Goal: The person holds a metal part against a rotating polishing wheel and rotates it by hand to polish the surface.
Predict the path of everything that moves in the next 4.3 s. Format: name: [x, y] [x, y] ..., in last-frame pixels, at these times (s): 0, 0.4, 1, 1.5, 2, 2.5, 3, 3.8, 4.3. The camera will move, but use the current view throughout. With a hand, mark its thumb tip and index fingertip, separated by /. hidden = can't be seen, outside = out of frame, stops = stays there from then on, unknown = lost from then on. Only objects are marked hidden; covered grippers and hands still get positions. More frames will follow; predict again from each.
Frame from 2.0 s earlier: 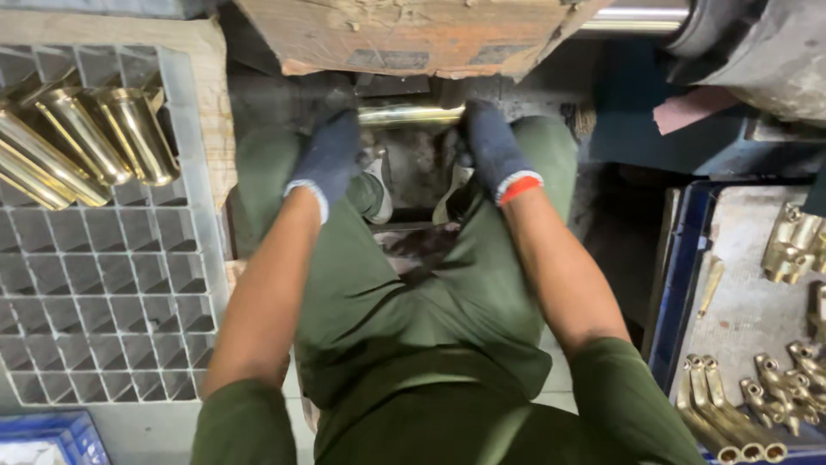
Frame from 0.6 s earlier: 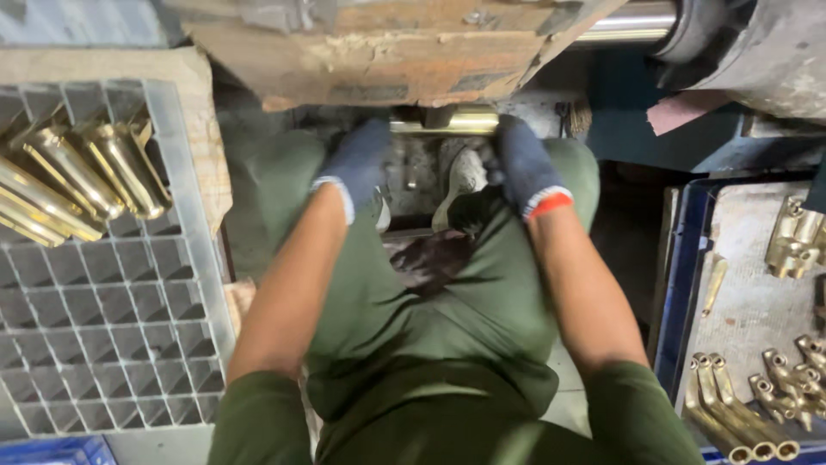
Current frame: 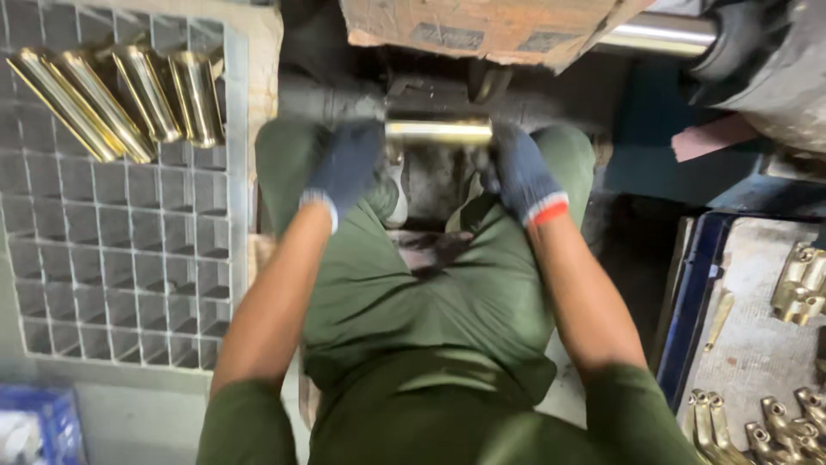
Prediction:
brass faucet body with spout: [438, 130] [481, 234] [467, 121] [507, 124] [499, 122] [434, 109] [457, 107] [407, 111] [434, 108]
left hand: [377, 134]/[379, 140] [416, 212]/[410, 210] [413, 111]/[415, 117] [456, 119]/[457, 129] [429, 129]/[428, 130] [378, 148]/[379, 129] [393, 138]/[396, 127] [356, 134]/[358, 131] [383, 106]/[393, 117]
right hand: [493, 126]/[476, 142] [542, 223]/[513, 220] [515, 125]/[499, 126] [548, 132]/[532, 122] [552, 120]/[535, 123] [488, 109]/[475, 132] [520, 124]/[522, 113] [463, 128]/[461, 115] [495, 97]/[482, 121]

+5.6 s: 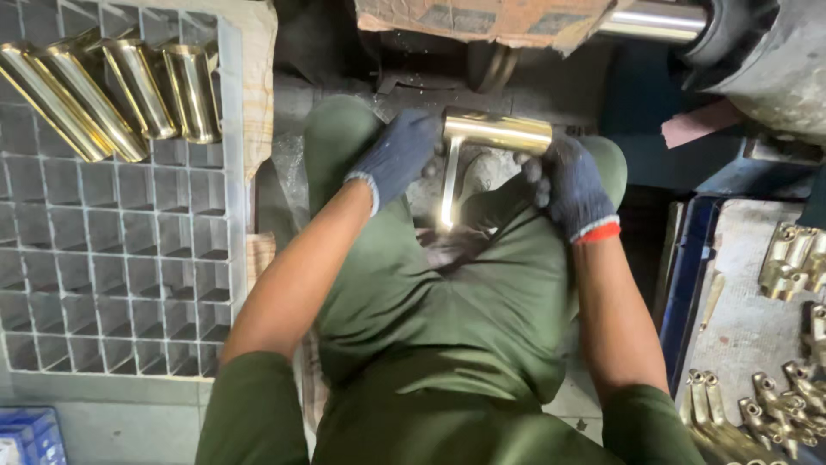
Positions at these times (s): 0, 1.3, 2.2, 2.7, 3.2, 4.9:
brass faucet body with spout: [496, 132] [453, 149] [425, 104] [443, 143] [473, 259] hidden
left hand: [418, 160]/[415, 165] [386, 127]/[397, 116] [369, 85]/[380, 100] [382, 147]/[388, 145] [415, 220]/[418, 196] [4, 59]/[2, 79]
right hand: [543, 137]/[524, 151] [509, 142]/[496, 142] [486, 106]/[473, 128] [499, 146]/[481, 164] [536, 267]/[529, 244] [426, 220]/[427, 204]

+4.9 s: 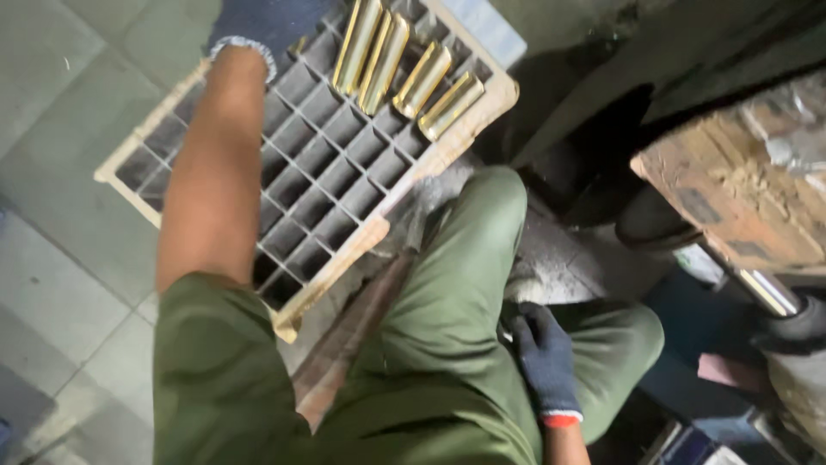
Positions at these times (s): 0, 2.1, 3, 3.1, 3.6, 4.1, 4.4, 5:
left hand: [339, 1]/[310, 3] [475, 205]/[468, 201] [567, 418]/[558, 414] [563, 365]/[543, 363] [520, 281]/[509, 295] [529, 298]/[519, 306] [531, 306]/[523, 311] [534, 307]/[521, 312]
right hand: [518, 317]/[522, 305] [542, 312]/[541, 301] outside outside/[669, 451] outside outside outside outside

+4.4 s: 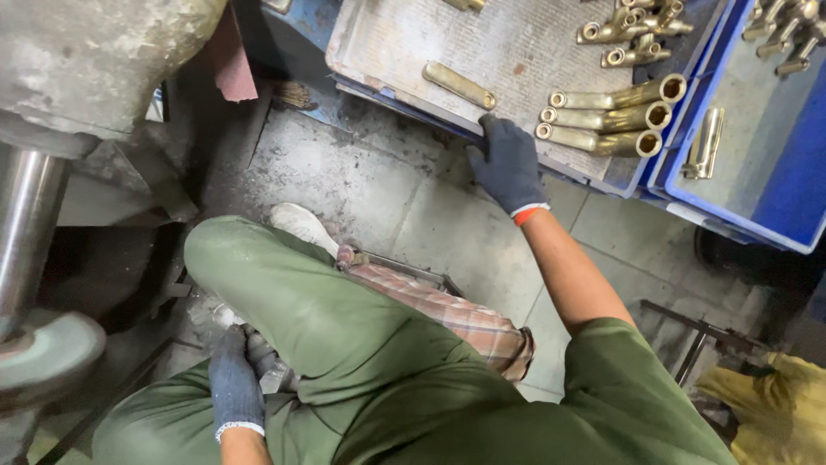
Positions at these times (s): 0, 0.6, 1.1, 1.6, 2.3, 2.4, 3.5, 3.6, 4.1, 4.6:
brass faucet body with spout: [635, 96] [630, 101] [667, 82] outside outside outside outside outside outside outside
left hand: [235, 331]/[251, 325] [240, 321]/[257, 322] [229, 307]/[242, 309] [277, 408]/[227, 365] [198, 420]/[175, 407] [219, 422]/[177, 411] [119, 337]/[127, 327] [96, 343]/[103, 330] [126, 311]/[144, 299] [128, 360]/[128, 337]
right hand: [470, 148]/[483, 120] [644, 83]/[673, 64] [714, 72]/[736, 54] [337, 302]/[342, 318] [207, 339]/[211, 325] [190, 315]/[183, 307] [149, 232]/[156, 239] [139, 234]/[151, 244] [142, 248]/[160, 262] [156, 276]/[170, 288]

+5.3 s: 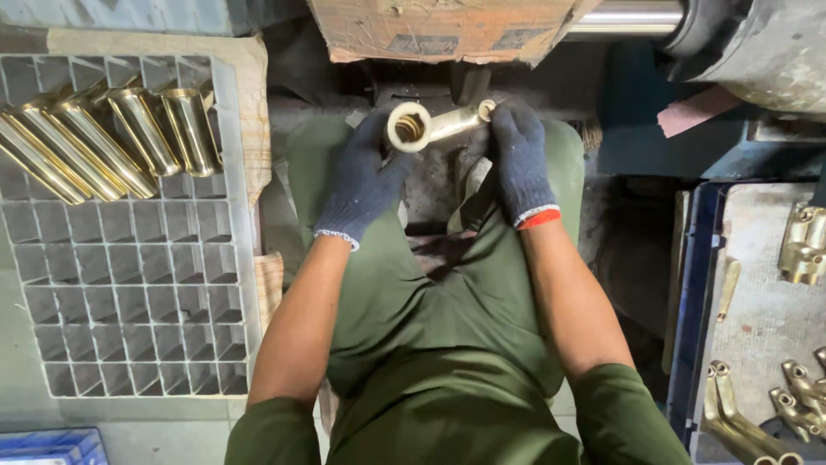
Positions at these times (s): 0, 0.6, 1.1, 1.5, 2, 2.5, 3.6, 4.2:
brass faucet body with spout: [413, 129] [383, 98] [385, 201] [401, 187] [413, 197] [433, 207] [424, 204] [428, 213]
small brown polishing compound bar: hidden hidden hidden hidden outside [481, 153] outside hidden
left hand: [414, 152]/[405, 111] [401, 142]/[404, 106] [403, 224]/[386, 189] [404, 211]/[391, 174] [402, 217]/[398, 179] [416, 213]/[417, 190] [410, 223]/[407, 192] [436, 236]/[428, 197]
right hand: [497, 113]/[485, 117] [496, 104]/[485, 122] [504, 201]/[490, 184] [625, 220]/[616, 212] outside [466, 171]/[479, 137] outside [606, 231]/[589, 213]

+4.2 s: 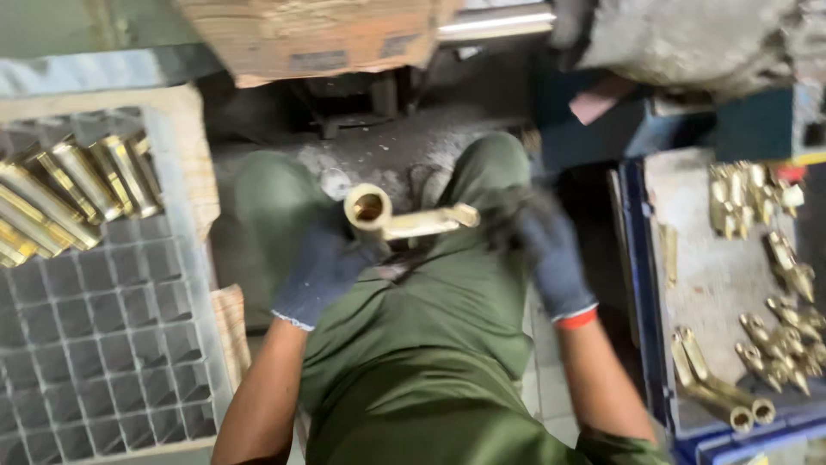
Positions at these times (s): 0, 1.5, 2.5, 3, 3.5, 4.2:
brass faucet body with spout: [374, 217] [365, 118] [342, 100] [331, 109] [338, 120] [350, 122]
left hand: [385, 237]/[373, 203] [364, 106]/[362, 129] [345, 116]/[336, 111] [332, 114]/[324, 122] [331, 111]/[321, 133] [338, 107]/[337, 98]
right hand: [540, 208]/[524, 195] [454, 84]/[445, 105] [440, 97]/[429, 102] [426, 93]/[420, 106] stops

